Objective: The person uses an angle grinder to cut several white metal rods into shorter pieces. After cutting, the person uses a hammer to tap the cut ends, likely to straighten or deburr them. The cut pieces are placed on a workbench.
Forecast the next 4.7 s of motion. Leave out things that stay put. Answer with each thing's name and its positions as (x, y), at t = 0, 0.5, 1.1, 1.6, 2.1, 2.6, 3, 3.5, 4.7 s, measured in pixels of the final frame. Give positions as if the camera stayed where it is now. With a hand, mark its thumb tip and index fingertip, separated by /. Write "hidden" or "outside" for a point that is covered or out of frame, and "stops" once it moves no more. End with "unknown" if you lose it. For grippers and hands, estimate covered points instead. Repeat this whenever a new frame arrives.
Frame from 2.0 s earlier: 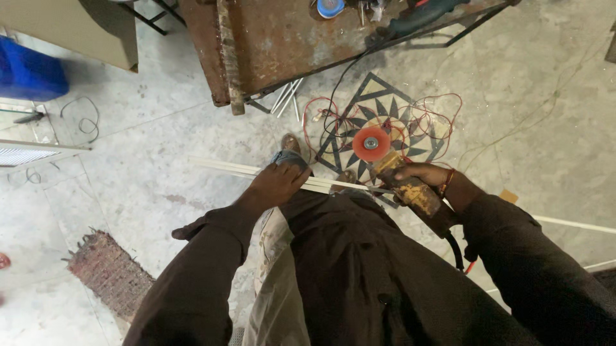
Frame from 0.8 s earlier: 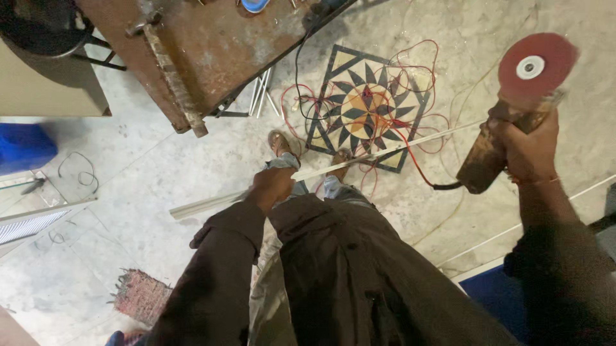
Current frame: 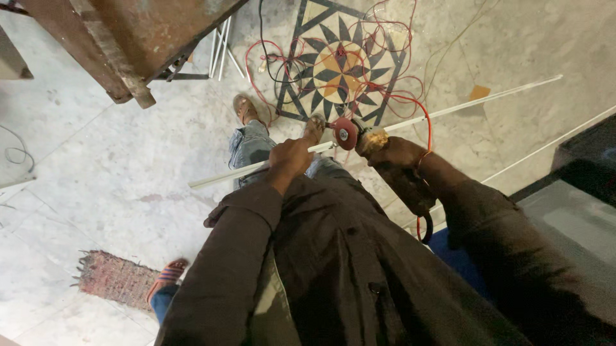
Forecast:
yellow angle grinder with red disc: (385, 159) (381, 160) (379, 156) (375, 153) (375, 152) (379, 150) (394, 149) (385, 157) (369, 165)
bunch of white metal rods: (329, 146) (325, 145) (323, 144) (324, 145) (324, 144) (325, 145) (289, 162) (266, 175) (255, 187)
left hand: (315, 155)/(310, 149) (316, 154)/(308, 146) (316, 153)/(308, 149) (317, 153)/(307, 147) (317, 153)/(308, 148) (315, 154)/(308, 147) (312, 157)/(305, 137) (311, 159)/(308, 153) (305, 160)/(302, 158)
right hand: (372, 163)/(376, 158) (366, 163)/(371, 160) (363, 159)/(370, 156) (362, 161)/(367, 157) (363, 164)/(365, 155) (366, 159)/(369, 153) (383, 156)/(381, 139) (374, 169)/(382, 143) (365, 180)/(372, 151)

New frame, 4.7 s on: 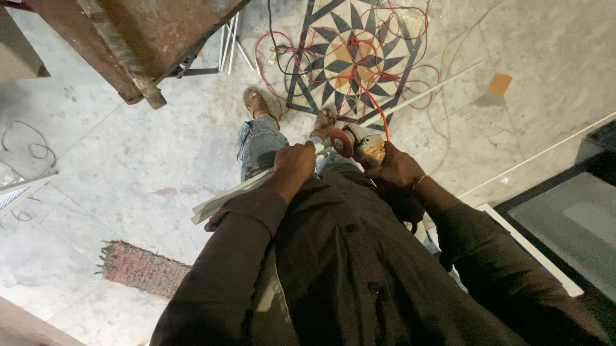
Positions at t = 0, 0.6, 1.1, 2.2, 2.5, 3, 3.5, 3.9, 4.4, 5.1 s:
yellow angle grinder with red disc: (373, 160) (372, 159) (371, 159) (369, 155) (369, 154) (369, 155) (383, 146) (499, 107) (505, 94) (421, 25)
bunch of white metal rods: (260, 181) (260, 181) (260, 182) (260, 183) (260, 183) (261, 182) (259, 182) (267, 167) (349, 161) (365, 113)
left hand: (309, 155)/(307, 152) (313, 157)/(308, 153) (314, 155)/(308, 151) (312, 155)/(309, 152) (312, 156)/(308, 151) (313, 155)/(309, 150) (312, 154)/(305, 148) (317, 157)/(303, 139) (435, 175)/(453, 155) (398, 144)/(371, 113)
right hand: (368, 174)/(377, 145) (366, 174)/(380, 147) (367, 175)/(379, 149) (364, 172)/(380, 145) (363, 171)/(380, 144) (363, 171)/(381, 145) (376, 154)/(378, 133) (497, 87)/(486, 79) (501, 63)/(467, 68) (403, 32)/(394, 4)

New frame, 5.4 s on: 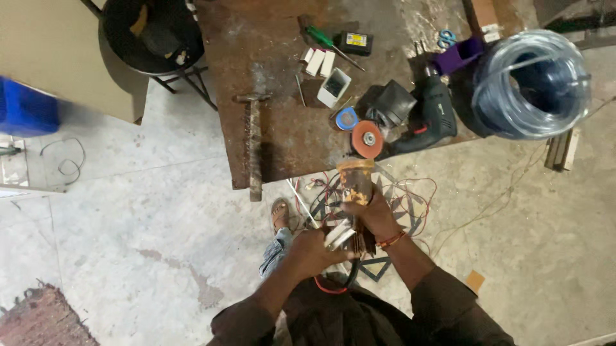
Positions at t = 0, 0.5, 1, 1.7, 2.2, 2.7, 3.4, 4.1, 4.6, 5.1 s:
yellow angle grinder with red disc: (358, 187) (312, 132) (307, 107) stops
bunch of white metal rods: (337, 236) (184, 264) (267, 218) (287, 271) (275, 286) (243, 288) (283, 278) (196, 308) (146, 318) (116, 322)
left hand: (350, 254)/(331, 244) (162, 225)/(173, 217) (269, 249)/(281, 239) (298, 281)/(312, 269) (246, 328)/(272, 323) (146, 345)/(174, 328) outside (169, 341)/(181, 330) outside/(189, 336) (151, 344)/(163, 332)
right hand: (345, 205)/(353, 184) (315, 154)/(329, 127) (307, 189)/(305, 175) (353, 230)/(348, 222) (257, 285)/(253, 276) (224, 276)/(214, 274) (269, 264)/(261, 261) (175, 318)/(181, 307) (182, 324)/(179, 324) (216, 285)/(206, 289)

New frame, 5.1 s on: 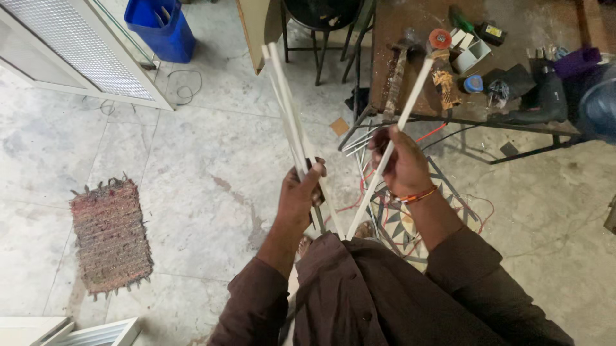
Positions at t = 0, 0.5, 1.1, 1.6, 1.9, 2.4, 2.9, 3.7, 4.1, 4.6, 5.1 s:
claw hammer: (396, 82) (396, 82) (396, 82) (396, 82) (396, 82) (394, 93) (385, 102) (379, 106) (383, 106) (383, 99) (378, 101)
bunch of white metal rods: (298, 139) (215, 155) (297, 163) (328, 149) (322, 150) (312, 159) (311, 156) (309, 156) (309, 156) (306, 165) (308, 166)
white metal rod: (390, 149) (416, 150) (380, 156) (350, 135) (336, 132) (325, 141) (323, 137) (320, 141) (322, 141) (322, 154) (325, 152)
left hand: (318, 167)/(321, 167) (257, 158)/(255, 161) (306, 187)/(305, 179) (336, 154)/(337, 160) (326, 144)/(323, 150) (315, 147)/(311, 151) (314, 142)/(310, 148) (314, 142)/(310, 147) (314, 143)/(310, 150) (313, 159)/(313, 166) (314, 155)/(315, 165)
right hand: (394, 131)/(377, 138) (425, 148)/(421, 146) (371, 164)/(374, 159) (344, 136)/(350, 139) (363, 120)/(372, 122) (387, 109)/(400, 109) (384, 135)/(391, 118) (379, 142)/(383, 122) (383, 139)/(389, 122) (382, 136)/(388, 117) (378, 138)/(382, 117)

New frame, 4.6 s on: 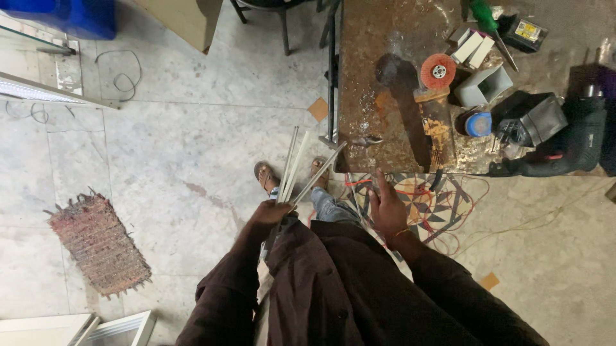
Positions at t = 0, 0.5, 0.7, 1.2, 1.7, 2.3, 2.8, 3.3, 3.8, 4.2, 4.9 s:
claw hammer: (371, 175) (363, 175) (362, 178) (365, 179) (381, 162) (398, 149) (431, 178) (371, 202) (344, 193) (393, 173) (371, 182)
bunch of white metal rods: (286, 187) (287, 192) (286, 192) (288, 189) (284, 151) (344, 137) (366, 102) (398, 99) stops
white metal rod: (301, 194) (303, 196) (302, 198) (303, 196) (310, 143) hidden hidden (358, 203) (312, 226) (290, 187) (290, 189)
left hand: (291, 206)/(292, 210) (290, 207)/(294, 213) (289, 206)/(294, 212) (290, 205)/(292, 210) (306, 173)/(310, 177) (345, 163)/(345, 165) (364, 121)/(355, 115) (332, 204)/(328, 173) (305, 226)/(309, 219) (290, 189)/(287, 187) (291, 190)/(285, 190)
right hand: (370, 193)/(379, 169) (365, 193)/(371, 168) (365, 194)/(372, 170) (367, 195)/(375, 170) (362, 175)/(365, 166) (368, 167)/(397, 149) (400, 196)/(416, 182) (373, 232)/(373, 198) (355, 212)/(355, 187) (385, 185)/(400, 165) (364, 194)/(378, 178)

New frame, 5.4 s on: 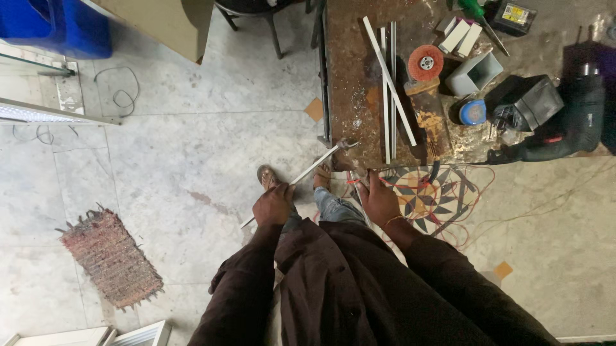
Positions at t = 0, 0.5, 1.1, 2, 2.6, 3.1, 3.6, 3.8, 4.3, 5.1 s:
claw hammer: (358, 171) (358, 170) (360, 170) (410, 150) (410, 132) (361, 182) (360, 173) (366, 173) (360, 170) (358, 173)
white metal rod: (292, 185) (299, 191) (300, 191) (360, 106) (372, 101) stops
white metal rod: hidden hidden hidden hidden (297, 194) (300, 193) (289, 189) (290, 189) (291, 189) (285, 184)
left hand: (294, 187)/(288, 188) (296, 188)/(297, 200) (295, 188)/(295, 201) (356, 131)/(353, 123) (308, 187)/(302, 176) (322, 188)/(321, 183) (303, 178)/(301, 176) stops
right hand: (360, 186)/(373, 167) (358, 184)/(370, 168) (360, 184)/(372, 168) (399, 164)/(418, 154) (403, 145)/(419, 135) (374, 187)/(377, 173) (360, 188)/(372, 171) (358, 184)/(370, 169) (356, 182)/(368, 168) (357, 187)/(369, 172)

